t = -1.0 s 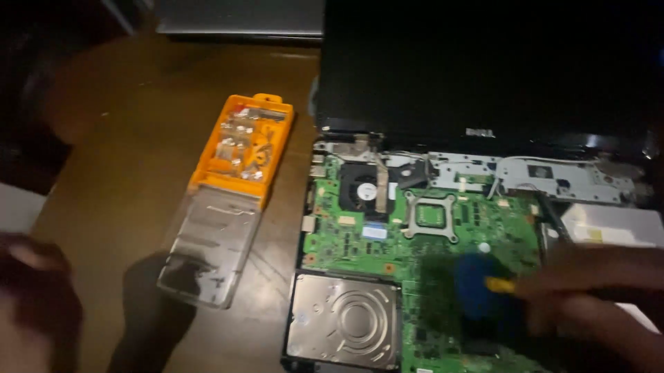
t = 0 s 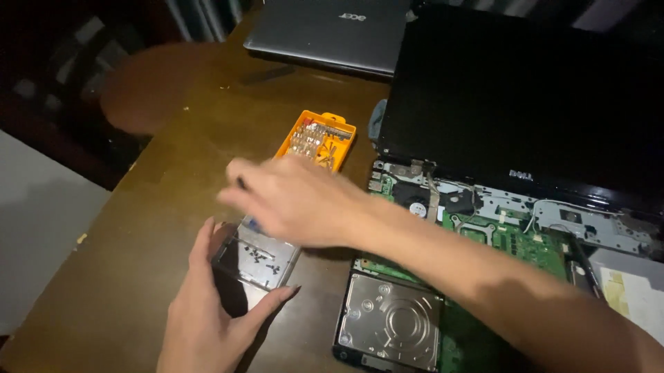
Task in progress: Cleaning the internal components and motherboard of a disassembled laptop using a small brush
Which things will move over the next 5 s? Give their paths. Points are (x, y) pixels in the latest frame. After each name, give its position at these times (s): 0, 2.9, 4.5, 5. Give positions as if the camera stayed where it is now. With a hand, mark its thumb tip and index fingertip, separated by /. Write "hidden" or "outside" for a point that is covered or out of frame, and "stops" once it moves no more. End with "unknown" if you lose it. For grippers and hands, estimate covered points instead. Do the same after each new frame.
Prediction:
small brush with blue bristles and black handle: (249, 207) outside outside outside
right hand: (224, 195)/(248, 194) outside unknown

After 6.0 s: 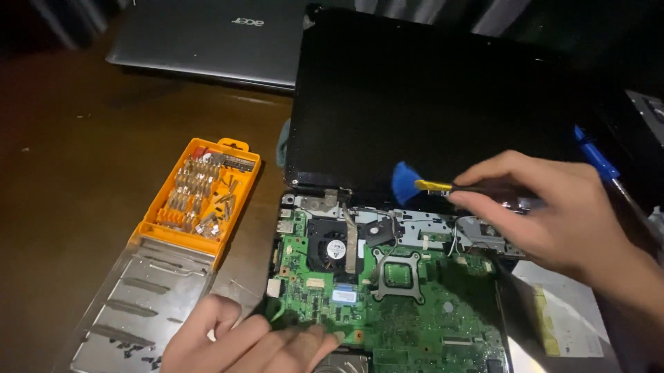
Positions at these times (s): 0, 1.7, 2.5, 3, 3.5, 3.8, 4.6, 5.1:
small brush with blue bristles and black handle: (444, 188) (544, 185) (372, 173) (300, 146) (324, 158) (327, 171) (317, 161) (309, 124)
left hand: (345, 322)/(312, 328) (237, 296)/(235, 317) (343, 332)/(295, 350) (338, 337)/(299, 338) (343, 346)/(302, 345) (344, 343)/(297, 353) (345, 351)/(300, 355) (349, 350)/(305, 352)
right hand: (455, 206)/(457, 183) (550, 167)/(583, 190) (385, 152)/(369, 180) (314, 117)/(295, 143) (309, 103)/(316, 155) (303, 117)/(312, 174) (298, 118)/(307, 166) (309, 110)/(291, 129)

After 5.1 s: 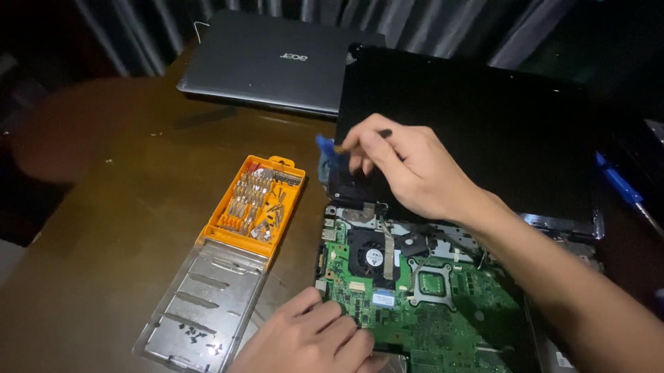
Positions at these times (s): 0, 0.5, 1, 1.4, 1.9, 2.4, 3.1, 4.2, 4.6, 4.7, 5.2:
small brush with blue bristles and black handle: (348, 147) (361, 154) (396, 181) (391, 188) (401, 194) (416, 194) (387, 176) (385, 206) (368, 202) (357, 202) (378, 195)
left hand: (391, 347)/(350, 348) (388, 349)/(346, 352) (383, 349)/(348, 358) (382, 355)/(345, 359) (379, 354)/(348, 363) (380, 352)/(347, 362) (384, 357)/(345, 363) (382, 354)/(345, 363) (382, 357)/(346, 365) stops
right hand: (364, 136)/(343, 151) (377, 134)/(360, 157) (387, 145)/(392, 182) (397, 157)/(413, 207) (393, 156)/(399, 195) (400, 159)/(412, 196) (402, 157)/(386, 175) (372, 178)/(381, 213) (356, 187)/(369, 211) (354, 191)/(355, 211) (373, 174)/(379, 204)

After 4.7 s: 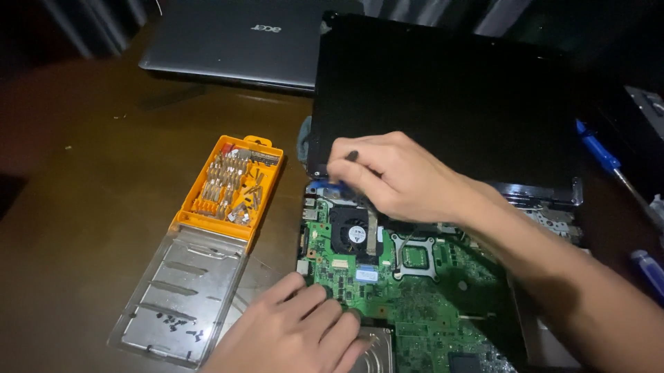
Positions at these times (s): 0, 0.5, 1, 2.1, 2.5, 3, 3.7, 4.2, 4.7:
small brush with blue bristles and black handle: (336, 177) (357, 168) (324, 202) (322, 191) (314, 187) (347, 174) (325, 216) (316, 188) (305, 190)
left hand: (367, 332)/(334, 342) (369, 336)/(335, 343) (372, 339)/(340, 341) (383, 343)/(338, 346) (381, 342)/(339, 348) (369, 333)/(337, 344) (369, 334)/(339, 340) (371, 342)/(345, 342) (370, 349)/(358, 330)
right hand: (331, 165)/(335, 187) (350, 146)/(359, 178) (323, 181)/(328, 216) (303, 162)/(319, 198) (306, 168)/(321, 200) (369, 176)/(350, 175) (339, 241)/(331, 222) (304, 181)/(332, 192) (276, 170)/(321, 189)

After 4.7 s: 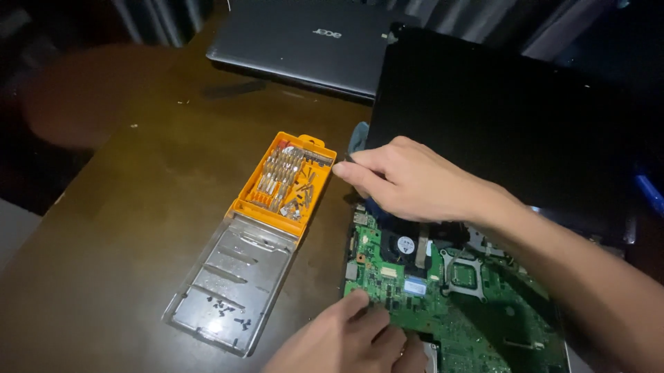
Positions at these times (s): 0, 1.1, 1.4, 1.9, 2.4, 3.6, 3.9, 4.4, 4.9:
small brush with blue bristles and black handle: (365, 193) (379, 211) (382, 216) (384, 205) (387, 193) (362, 202) (390, 189) (401, 217) (423, 220)
left hand: (420, 362)/(408, 340) (403, 330)/(412, 343) (405, 332)/(396, 349) (401, 326)/(392, 352) (412, 345)/(411, 340) (422, 354)/(420, 344) (415, 343)/(389, 365) (405, 342)/(388, 355) (426, 350)/(410, 341)
right hand: (339, 170)/(382, 194) (361, 241)/(376, 223) (386, 267)/(388, 225) (377, 226)/(397, 224) (370, 169)/(384, 191) (352, 204)/(372, 203) (386, 164)/(389, 182) (399, 209)/(401, 232) (407, 195)/(422, 227)

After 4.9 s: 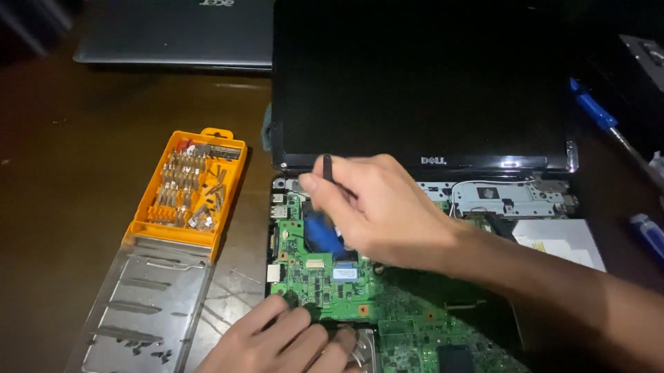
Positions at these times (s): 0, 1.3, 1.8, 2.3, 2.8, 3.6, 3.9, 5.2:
small brush with blue bristles and black handle: (327, 207) (366, 210) (351, 186) (370, 189) (371, 179) (512, 255) (574, 289) (478, 213)
left hand: (352, 347)/(340, 338) (344, 317)/(330, 342) (345, 326)/(324, 345) (339, 324)/(317, 352) (345, 329)/(319, 352) (355, 336)/(336, 335) outside/(356, 335) (435, 293)/(418, 225)
right hand: (303, 184)/(328, 215) (361, 190)/(362, 223) (354, 173)/(349, 197) (348, 180)/(386, 198) (369, 168)/(363, 187) (513, 260)/(522, 264) (613, 312)/(577, 289) (519, 205)/(479, 208)

